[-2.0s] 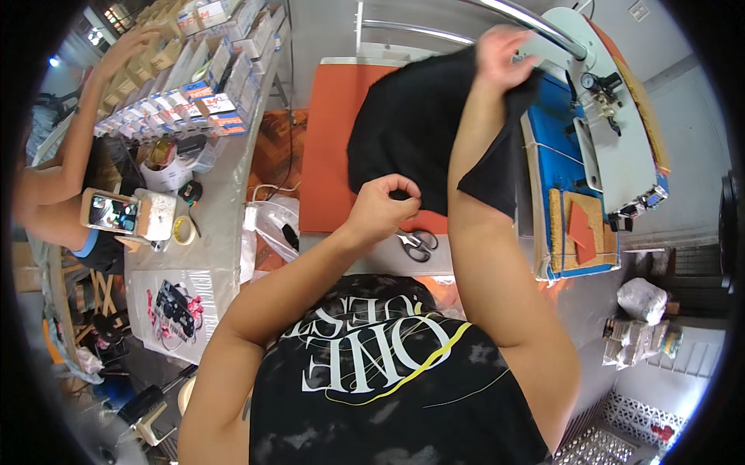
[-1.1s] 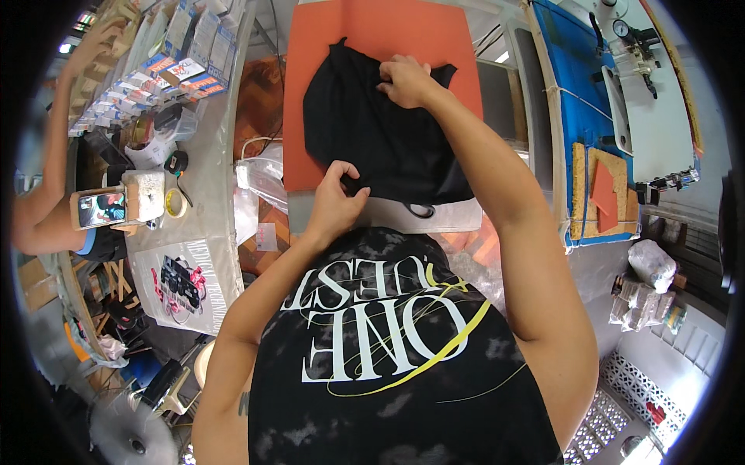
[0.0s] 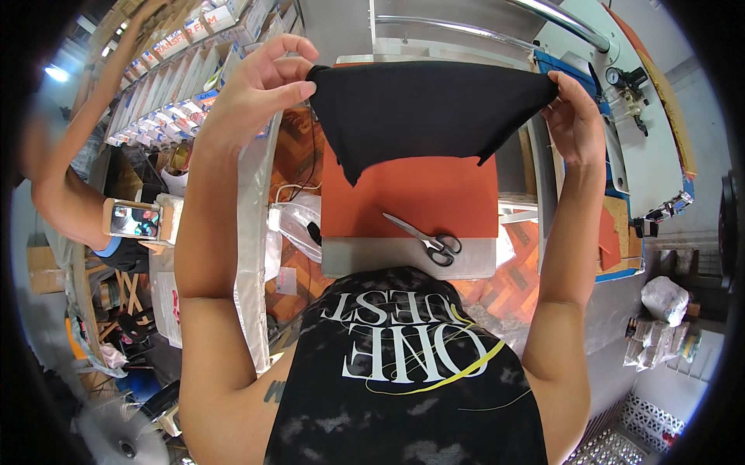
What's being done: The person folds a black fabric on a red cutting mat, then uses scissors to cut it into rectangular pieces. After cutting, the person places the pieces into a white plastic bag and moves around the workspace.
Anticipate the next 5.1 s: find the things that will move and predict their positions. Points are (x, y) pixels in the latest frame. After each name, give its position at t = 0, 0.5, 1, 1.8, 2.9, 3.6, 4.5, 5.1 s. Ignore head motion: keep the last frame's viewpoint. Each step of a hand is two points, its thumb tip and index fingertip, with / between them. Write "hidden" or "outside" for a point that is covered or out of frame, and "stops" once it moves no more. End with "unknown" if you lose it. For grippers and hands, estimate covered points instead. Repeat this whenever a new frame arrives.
black fabric piece: (421, 110) (418, 99) (397, 91) (423, 146) (400, 130) (419, 136) (420, 151) (421, 150)
left hand: (312, 86)/(316, 56) (329, 46)/(329, 31) (356, 109)/(356, 100) (355, 128)/(374, 106) (324, 183)/(342, 171) (335, 181)/(332, 172) (420, 150)/(422, 128) (350, 199)/(348, 188)
right hand: (559, 80)/(550, 73) (517, 59)/(511, 55) (434, 66)/(435, 62) (480, 144)/(477, 133) (453, 178)/(454, 171) (507, 161)/(506, 161) (452, 196)/(463, 175) (508, 185)/(511, 185)

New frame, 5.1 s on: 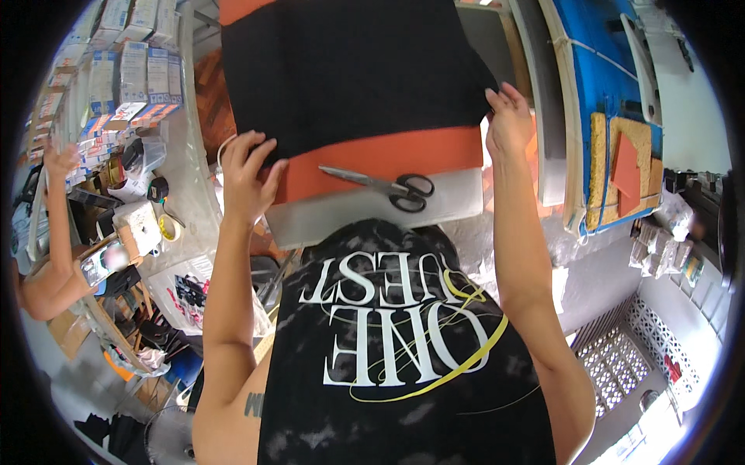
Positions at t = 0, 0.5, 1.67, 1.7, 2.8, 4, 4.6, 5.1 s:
black-handled scissors: (387, 187) (383, 184) (381, 180) (381, 179) (378, 167) (378, 168) (377, 152) (376, 154)
left hand: (278, 155)/(271, 144) (361, 18)/(371, 1) (362, 139)/(363, 133) (362, 138)/(363, 133) (358, 136)/(362, 129) stops
right hand: (493, 90)/(497, 87) (415, 206)/(409, 188) (370, 196)/(381, 181) (370, 195)/(380, 180) (366, 175)/(371, 174) (366, 169)/(372, 179) (367, 158)/(370, 170) (367, 158)/(371, 172)

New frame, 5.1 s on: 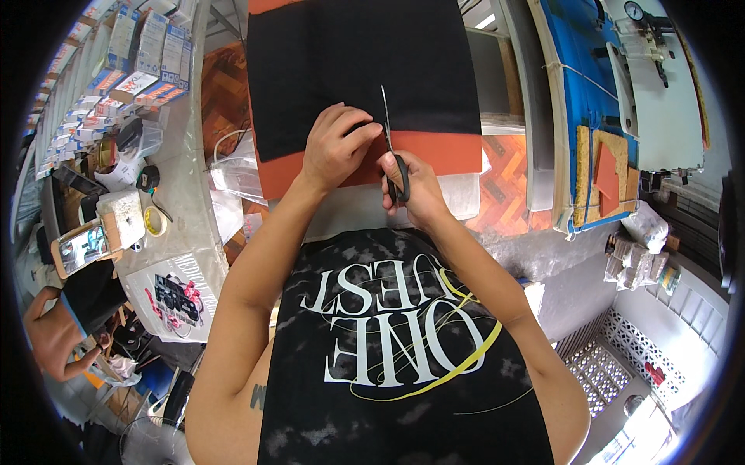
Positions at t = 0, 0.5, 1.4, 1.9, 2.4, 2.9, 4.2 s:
black-handled scissors: (391, 151) (388, 149) (388, 138) (388, 122) (387, 114) (386, 115) (384, 86)
left hand: (370, 135)/(377, 126) (369, 134)/(376, 126) (370, 118)/(360, 95) (368, 129)/(358, 103) (365, 126)/(356, 112) (363, 122)/(356, 117) (361, 126)/(357, 120)
right hand: (381, 154)/(379, 171) (380, 149)/(377, 166) (376, 138)/(375, 154) (376, 127)/(374, 143) (377, 117)/(375, 137) (377, 114)/(375, 135) (376, 85)/(375, 111)

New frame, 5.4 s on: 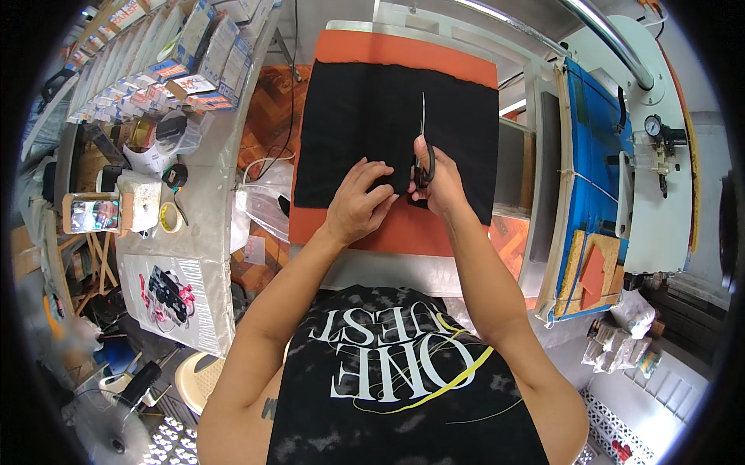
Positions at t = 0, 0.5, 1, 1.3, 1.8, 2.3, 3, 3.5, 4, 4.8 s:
black fabric piece: (396, 135) (396, 135) (396, 135) (396, 135) (396, 135) (397, 129) (394, 128) (391, 125) (390, 124) (461, 148)
black-handled scissors: (424, 142) (430, 143) (431, 147) (424, 139) (422, 138) (422, 129) (420, 113) (418, 109) (420, 92) (422, 84)
left hand: (392, 199)/(388, 193) (246, 198)/(221, 188) (78, 290)/(75, 309) (238, 206)/(228, 182) (387, 202)/(386, 189) (373, 192)/(368, 187) (370, 193)/(364, 190) (370, 195)/(364, 192) (371, 195)/(364, 192) (344, 185)/(340, 184)
right hand: (418, 138)/(412, 160) (428, 135)/(425, 152) (426, 136)/(425, 151) (425, 143)/(417, 153) (416, 134)/(409, 158) (416, 127)/(408, 149) (415, 112)/(408, 135) (412, 98)/(407, 122) (415, 82)/(409, 107) (421, 70)/(412, 93)

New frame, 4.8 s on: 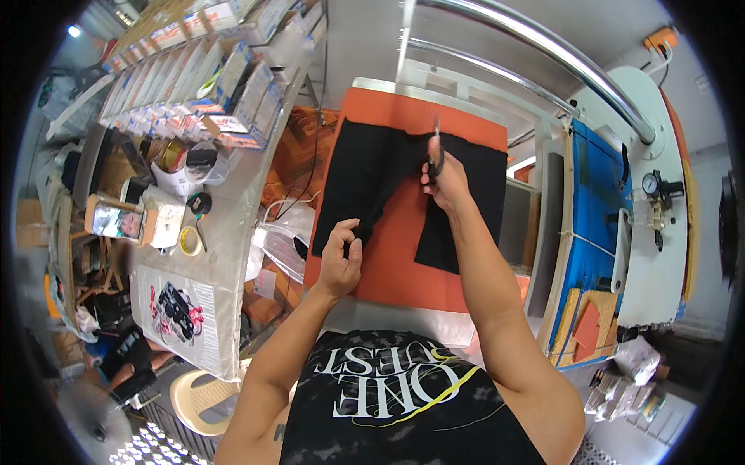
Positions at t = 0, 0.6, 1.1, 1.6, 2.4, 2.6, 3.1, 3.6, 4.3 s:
black fabric piece: (468, 203) (468, 203) (487, 216) (456, 81) (403, 196) (410, 199) (404, 240) (405, 248) (405, 248)
black-handled scissors: (436, 149) (446, 130) (519, 141) (580, 79) (448, 218) (451, 229) (451, 303) (484, 344) (468, 324)
black fabric offcut: (361, 180) (191, 271) stops
left hand: (359, 240)/(356, 238) (158, 279)/(153, 287) (460, 233)/(450, 213) (335, 95)/(333, 81) (339, 247)/(344, 242) (339, 245)/(344, 241) (324, 278)/(330, 278) (346, 307)/(363, 290) (411, 304)/(420, 288)
right hand: (437, 136)/(427, 156) (473, 142)/(460, 125) (512, 150)/(501, 125) (572, 100)/(580, 68) (463, 236)/(463, 220) (474, 248)/(472, 235) (466, 315)/(467, 305) (465, 340)/(483, 337) (450, 333)/(464, 326)

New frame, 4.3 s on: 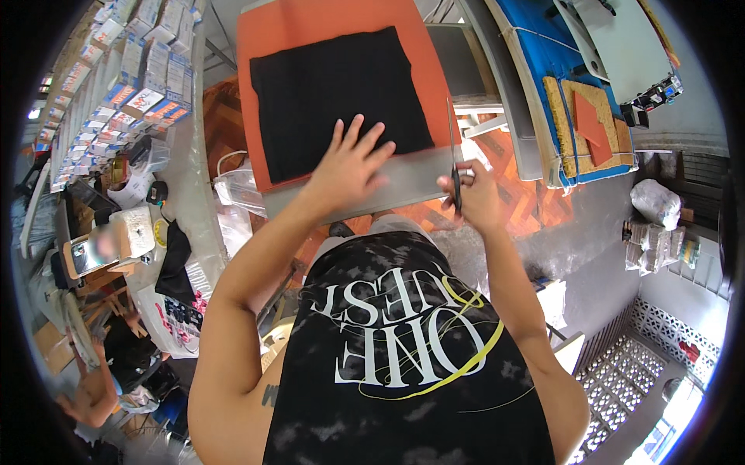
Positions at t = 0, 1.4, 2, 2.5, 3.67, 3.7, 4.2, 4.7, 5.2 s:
black-handled scissors: (454, 165) (416, 181) (415, 186) (414, 180) (412, 177) (412, 172) (419, 170) (421, 153) (419, 155)
left hand: (377, 163)/(379, 142) (395, 155)/(396, 145) (395, 154)/(397, 148) (395, 155)/(397, 149) (395, 159)/(396, 153) (395, 158)/(396, 152) (398, 156)/(396, 145) (409, 151)/(408, 143) (407, 151)/(408, 142)
right hand: (437, 179)/(453, 171) (407, 190)/(411, 190) (404, 192)/(413, 201) (404, 185)/(413, 197) (402, 186)/(411, 196) (403, 184)/(411, 193) (406, 184)/(413, 187) (424, 159)/(427, 173) (422, 157)/(424, 174)

